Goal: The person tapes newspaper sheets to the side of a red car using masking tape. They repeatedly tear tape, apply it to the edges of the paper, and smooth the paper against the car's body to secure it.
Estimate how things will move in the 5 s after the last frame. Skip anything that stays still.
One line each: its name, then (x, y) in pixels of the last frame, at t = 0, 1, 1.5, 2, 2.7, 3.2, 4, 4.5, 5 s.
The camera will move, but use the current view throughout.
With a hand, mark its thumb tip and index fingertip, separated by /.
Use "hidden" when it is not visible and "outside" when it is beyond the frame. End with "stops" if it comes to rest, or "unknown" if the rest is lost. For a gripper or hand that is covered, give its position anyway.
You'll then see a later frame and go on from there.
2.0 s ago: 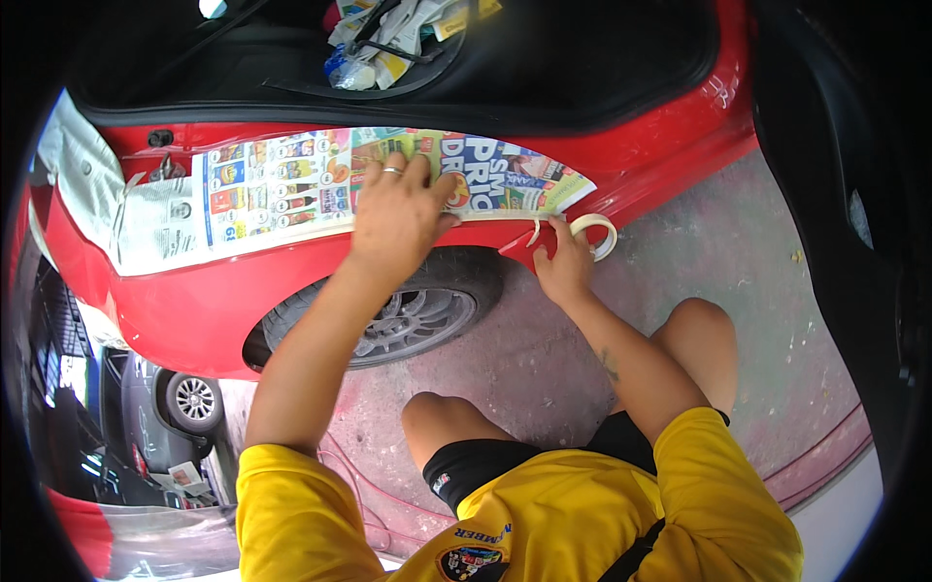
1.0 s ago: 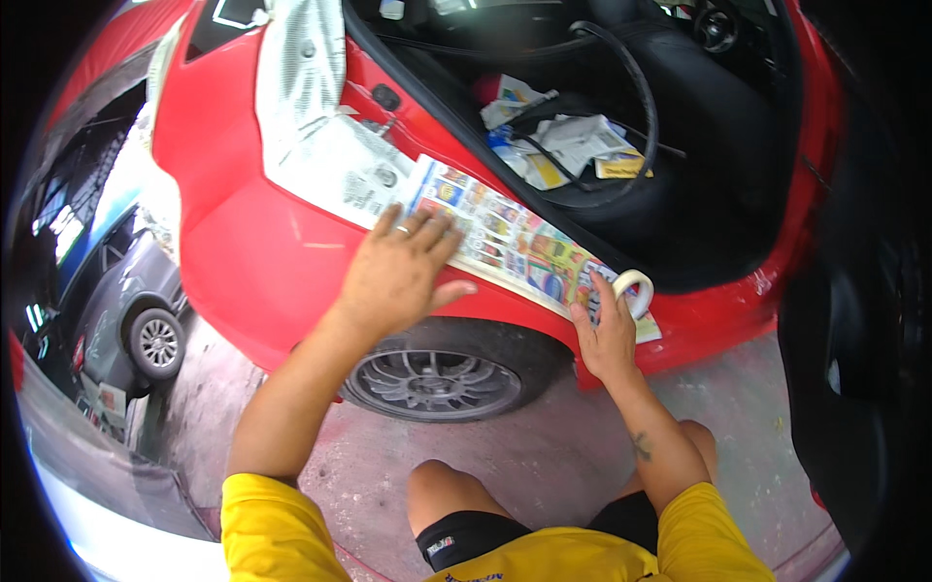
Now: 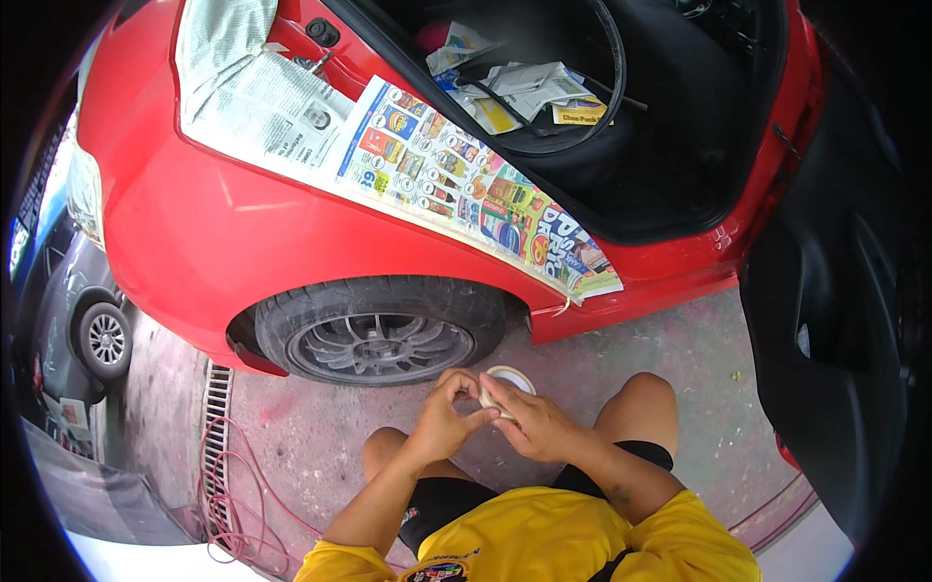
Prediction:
masking tape roll: (507, 388) (524, 400) (513, 224) (459, 108) (442, 111) (455, 114) (481, 285) (496, 339) (498, 399)
colorful newspaper ad sheet: (473, 189) (473, 189) (473, 189) (421, 186) (441, 204) (482, 183) (472, 192) stops
short masking tape strip: hidden (497, 413) (431, 299) (385, 120) (347, 158) hidden hidden hidden hidden
left hand: (493, 412)/(482, 389) (483, 420)/(476, 418) (420, 323)/(399, 317) (409, 227)/(377, 174) (419, 223)/(370, 174) (407, 230)/(373, 175) (468, 329)/(450, 271) (487, 377)/(476, 343) (474, 400)/(476, 390)
right hand: (498, 423)/(484, 370) (508, 408)/(494, 374) (432, 291)/(432, 266) (391, 110)/(393, 112) (349, 146)/(361, 141) (354, 136)/(393, 106) (476, 333)/(497, 200) (484, 379)/(489, 289) (495, 432)/(472, 358)

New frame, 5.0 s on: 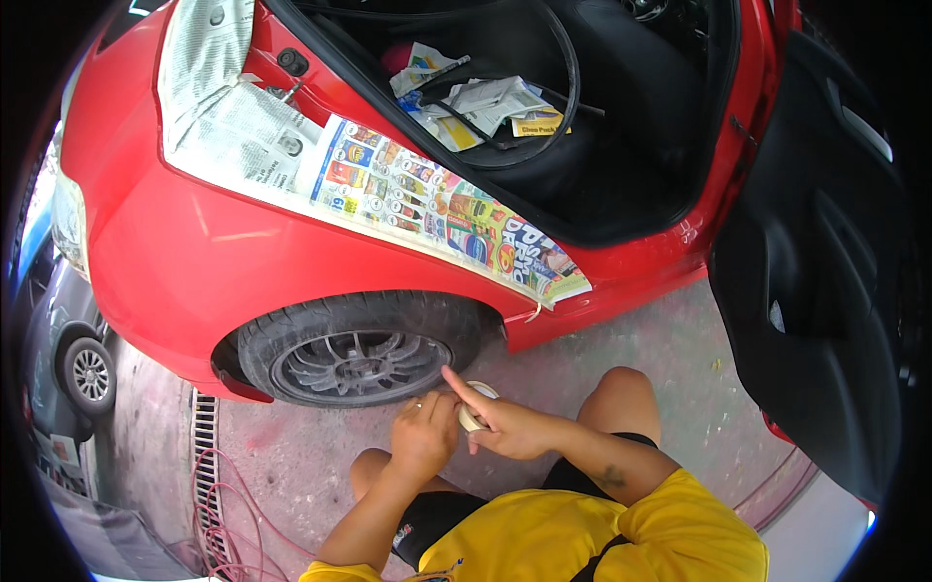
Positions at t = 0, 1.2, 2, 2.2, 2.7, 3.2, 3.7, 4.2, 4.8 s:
masking tape roll: (476, 404) (498, 383) (402, 122) (395, 134) (400, 127) (395, 132) (528, 335) (540, 343) (528, 381)
colorful newspaper ad sheet: (437, 207) (437, 207) (393, 209) (404, 208) (401, 212) (399, 218) (431, 218) stops
short masking tape strip: hidden (470, 392) (342, 123) (338, 125) (328, 130) (317, 142) stops
left hand: (453, 408)/(453, 398) (452, 397)/(442, 400) (305, 286)/(235, 261) (300, 317)/(238, 290) (310, 336)/(251, 309) (315, 355)/(251, 323) (423, 370)/(413, 352) (525, 377)/(527, 332) (517, 407)/(508, 375)
right hand: (476, 437)/(447, 367) (479, 376)/(464, 355) (335, 134)/(336, 138) (333, 134)/(333, 141) (326, 133)/(349, 137) (317, 150)/(322, 143) (517, 339)/(545, 272) (528, 386)/(548, 309) (516, 416)/(517, 352)

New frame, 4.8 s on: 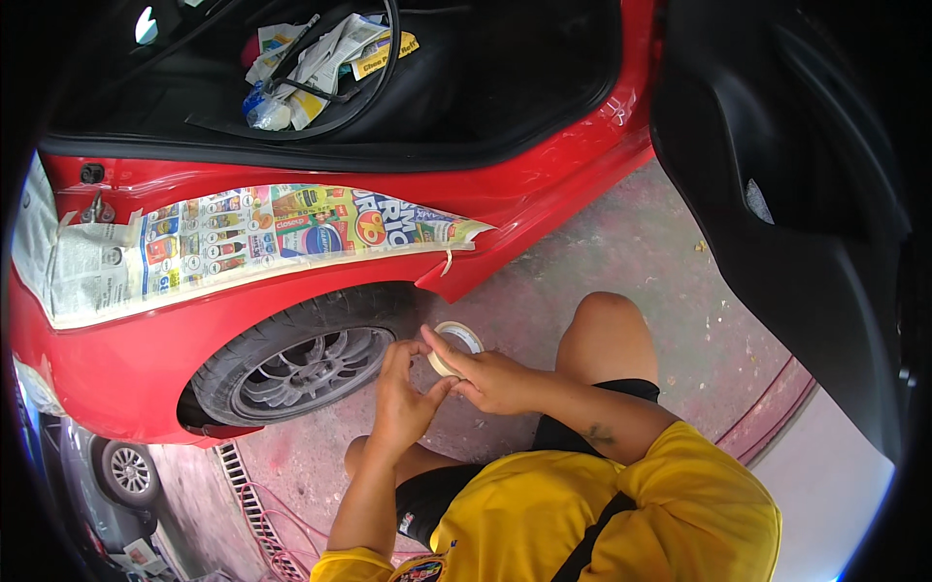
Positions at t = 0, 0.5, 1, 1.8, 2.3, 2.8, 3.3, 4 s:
masking tape roll: (454, 349) (453, 374) (480, 344) (499, 225) (500, 195) (507, 203) (502, 193) (528, 261)
short masking tape strip: hidden hidden (443, 364) (456, 211) (471, 170) (445, 179) (432, 185) hidden
left hand: (452, 380)/(428, 350) (427, 376)/(420, 369) (417, 376)/(407, 385) (396, 251)/(380, 207) (431, 222)/(410, 188) (446, 232)/(414, 187) (451, 227)/(422, 178) (401, 364)/(382, 338)
right hand: (454, 389)/(428, 322) (456, 408)/(421, 345) (457, 329)/(455, 303) (451, 230)/(466, 205) (467, 186)/(476, 170) (447, 175)/(445, 183) (427, 183)/(440, 185) (487, 277)/(492, 234)

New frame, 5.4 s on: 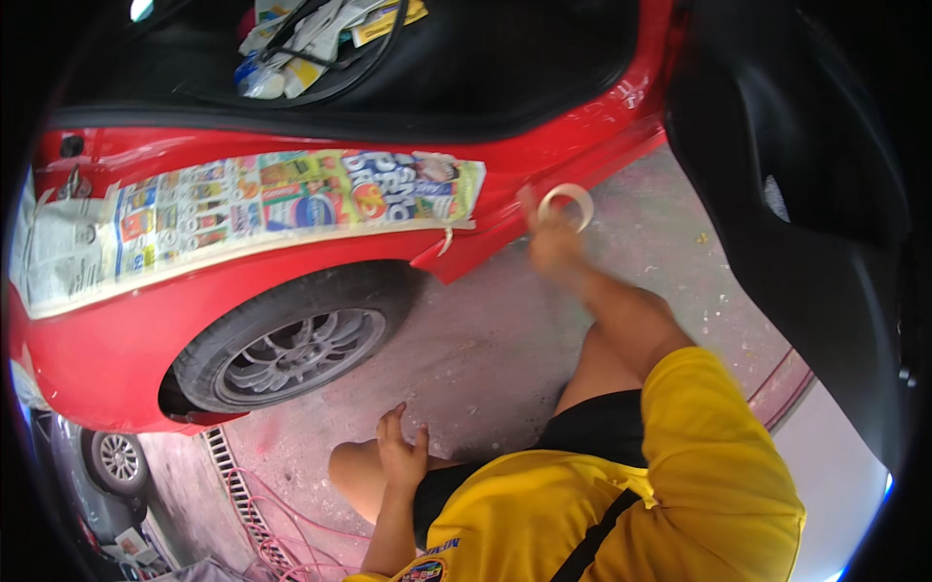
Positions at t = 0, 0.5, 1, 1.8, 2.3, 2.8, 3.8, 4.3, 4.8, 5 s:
masking tape roll: (566, 210) (674, 189) (635, 194) (630, 280) hidden hidden (551, 422) (517, 265) (518, 306) (476, 319)
long masking tape strip: hidden hidden hidden hidden hidden hidden hidden (475, 295) (444, 293) (457, 287)
left hand: (424, 427)/(405, 405) (425, 445)/(410, 427) (438, 441)/(428, 425) (384, 549)/(382, 533) unknown
right hand: (545, 244)/(532, 194) (637, 189)/(642, 145) (614, 223)/(612, 188) (698, 537)/(734, 466) unknown

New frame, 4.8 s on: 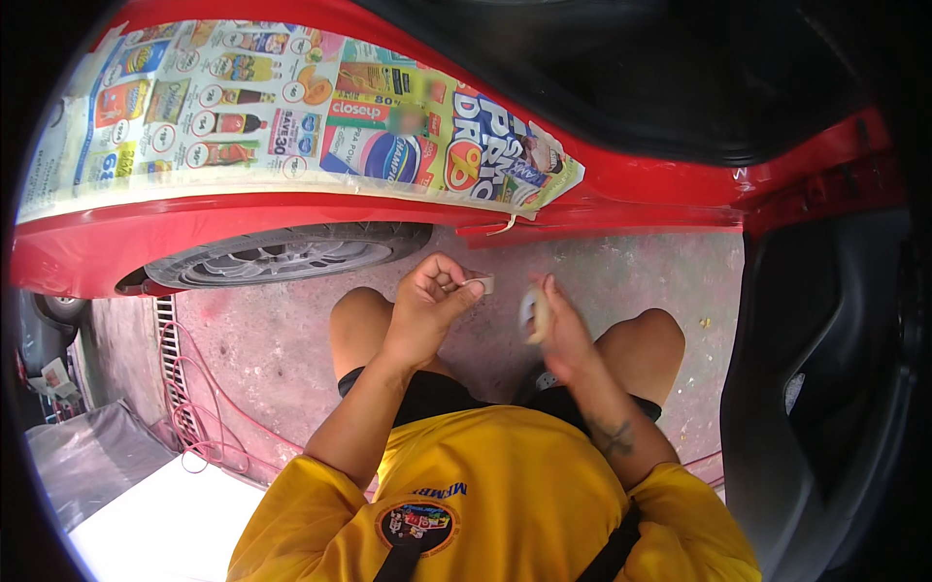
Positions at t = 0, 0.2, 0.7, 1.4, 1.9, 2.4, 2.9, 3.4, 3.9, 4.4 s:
masking tape roll: (534, 316) (492, 315) (554, 233) (554, 230) (554, 231) (554, 231) (555, 229) (554, 231) (551, 235) (557, 242)
long masking tape strip: (479, 285) (496, 285) (491, 233) stops
left hand: (477, 286)/(462, 281) (475, 289)/(456, 283) (460, 234)/(440, 237) (458, 227)/(441, 232) (456, 227)/(440, 234) (453, 229)/(439, 235) (452, 225)/(459, 227) (479, 261)/(465, 234) (490, 261)/(481, 225) (495, 270)/(493, 234)
right hand: (557, 270)/(532, 275) (541, 281)/(507, 284) (513, 233)/(521, 238) (512, 227)/(518, 235) (512, 227)/(517, 237) (511, 227)/(515, 235) (511, 225)/(515, 234) (512, 225)/(516, 235) (522, 222)/(509, 234) (522, 233)/(523, 232)

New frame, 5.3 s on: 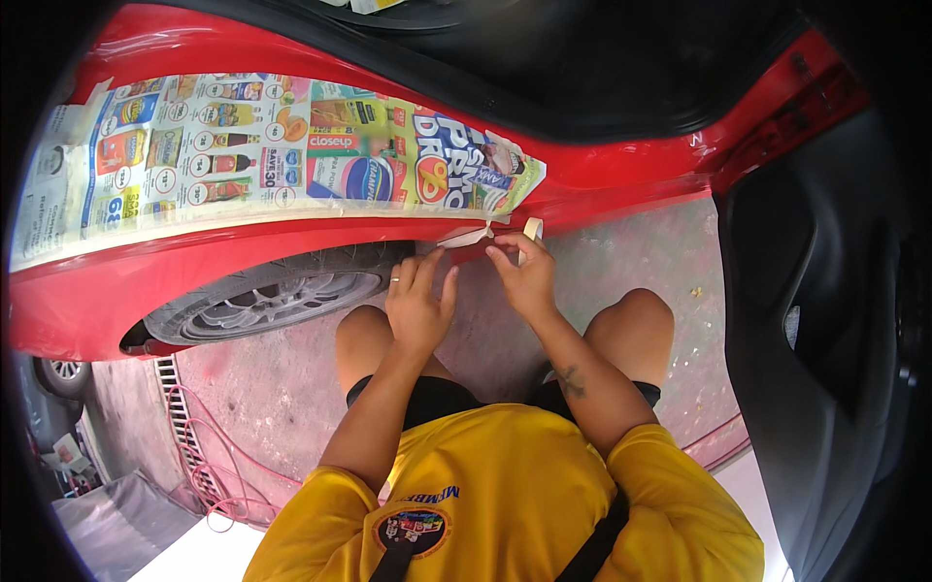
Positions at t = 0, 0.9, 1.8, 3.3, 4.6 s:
masking tape roll: (532, 231) (525, 229) (521, 235) outside hidden
long masking tape strip: (465, 239) (471, 238) (473, 239) (431, 258) (431, 258)
left hand: (449, 269)/(437, 251) (448, 260)/(434, 258) (446, 256)/(429, 262) (334, 519)/(327, 489) (238, 515)/(237, 510)
right hand: (490, 249)/(499, 240) (482, 241)/(494, 237) (484, 241)/(496, 246) outside unknown

